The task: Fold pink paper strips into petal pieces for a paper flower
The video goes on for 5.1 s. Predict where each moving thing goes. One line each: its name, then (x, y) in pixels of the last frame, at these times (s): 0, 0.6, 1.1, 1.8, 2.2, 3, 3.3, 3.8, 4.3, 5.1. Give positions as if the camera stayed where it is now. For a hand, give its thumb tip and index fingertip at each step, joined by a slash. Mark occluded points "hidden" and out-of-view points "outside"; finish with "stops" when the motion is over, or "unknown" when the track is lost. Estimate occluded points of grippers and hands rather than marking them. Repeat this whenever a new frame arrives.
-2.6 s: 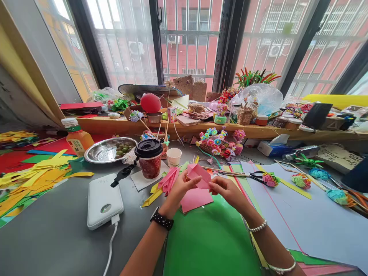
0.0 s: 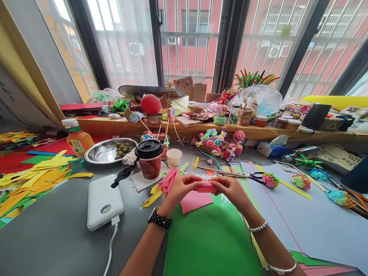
left hand: (203, 184)/(204, 182) (203, 182)/(204, 181) (203, 182)/(203, 181) (202, 181)/(202, 180) (203, 182)/(203, 181) (199, 180)/(199, 176) (198, 180)/(199, 177) (197, 179)/(198, 177) (197, 179)/(199, 178) (204, 182)/(199, 175)

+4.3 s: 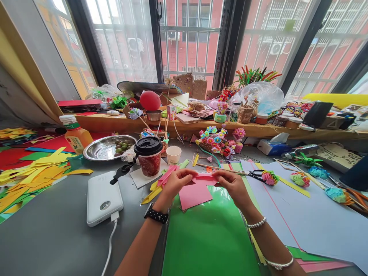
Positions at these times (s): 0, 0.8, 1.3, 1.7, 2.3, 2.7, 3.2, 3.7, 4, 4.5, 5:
left hand: (196, 176)/(198, 175) (203, 179)/(199, 172) (205, 180)/(203, 180) (205, 180)/(205, 180) (205, 179)/(206, 179) (202, 178)/(203, 177) (204, 179)/(204, 180) (202, 176)/(204, 178) (203, 177)/(201, 174) (204, 178)/(197, 170) (203, 179)/(196, 169)
right hand: (217, 177)/(212, 175) (211, 179)/(209, 178) (210, 180)/(208, 180) (209, 180)/(207, 180) (211, 180)/(207, 180) (213, 178)/(209, 178) (210, 180)/(208, 181) (212, 178)/(207, 181) (210, 180)/(206, 182) (205, 188)/(205, 194) (205, 187)/(205, 195)

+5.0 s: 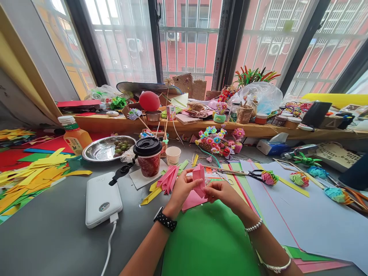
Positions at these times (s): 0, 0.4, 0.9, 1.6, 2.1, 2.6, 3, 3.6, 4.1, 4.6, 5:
left hand: (203, 179)/(195, 170) (207, 189)/(205, 184) (202, 177)/(203, 175) (201, 174)/(203, 177) (204, 179)/(204, 179) (205, 180)/(205, 181) (207, 182)/(206, 184) (204, 179)/(202, 185) (200, 175)/(200, 175) (201, 176)/(200, 179) (199, 175)/(199, 178)
right hand: (204, 187)/(204, 195) (212, 180)/(213, 183) (212, 179)/(209, 181) (212, 180)/(208, 177) (210, 180)/(205, 179) (211, 177)/(210, 187) (208, 181)/(207, 186) (209, 180)/(207, 185) (211, 178)/(210, 184) (203, 186)/(204, 194) (205, 184)/(204, 190)

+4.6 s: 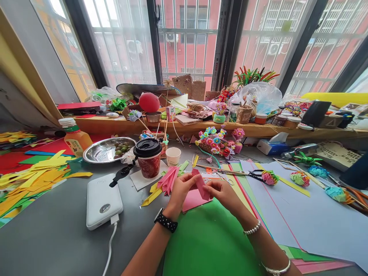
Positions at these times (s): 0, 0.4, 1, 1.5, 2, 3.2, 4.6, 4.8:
left hand: (201, 176)/(201, 180) (199, 176)/(199, 179) (206, 181)/(207, 182) (208, 182)/(211, 186) (212, 186)/(214, 193) (200, 177)/(198, 176) (204, 184)/(204, 181) (203, 181)/(201, 174)
right hand: (204, 187)/(204, 195) (205, 185)/(204, 191) (209, 181)/(206, 181) (209, 182)/(208, 182) (210, 179)/(209, 183) (210, 181)/(209, 181) (208, 184)/(205, 183) (207, 185)/(205, 186)

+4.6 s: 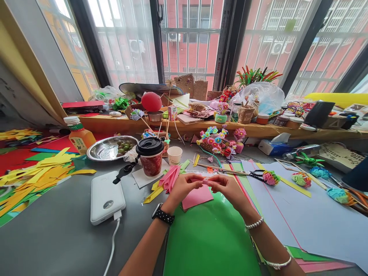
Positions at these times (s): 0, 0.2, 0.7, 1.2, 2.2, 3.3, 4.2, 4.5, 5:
pink paper piece: (205, 181) (205, 177) (209, 178) (211, 180) (213, 179) (212, 177) (204, 179) stops
left hand: (205, 183)/(205, 180) (204, 180)/(202, 173) (206, 179)/(207, 181) (213, 185)/(214, 191) (213, 187)/(214, 194) (209, 181)/(209, 175) (205, 178)/(204, 180) (206, 178)/(206, 185) (205, 179)/(205, 185)
right hand: (209, 183)/(206, 182) (208, 184)/(206, 186) (216, 175)/(214, 175) (213, 178)/(211, 184) (212, 177)/(214, 187) (213, 176)/(212, 183) (208, 182)/(206, 182) (206, 183)/(205, 186) (207, 184)/(205, 188)

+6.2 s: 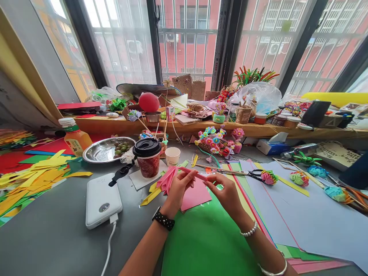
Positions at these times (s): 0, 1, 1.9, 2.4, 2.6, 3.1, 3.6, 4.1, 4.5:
pink paper piece: (197, 175) (196, 173) (198, 175) (198, 176) (198, 176) (199, 177) (199, 175) (192, 175) (173, 173)
left hand: (196, 172)/(197, 176) (193, 171)/(195, 173) (200, 175)/(200, 178) (202, 176)/(202, 179) (202, 177)/(203, 180) (201, 176)/(201, 178) (202, 177)/(206, 177) (195, 171)/(197, 175) (173, 168)/(176, 174)

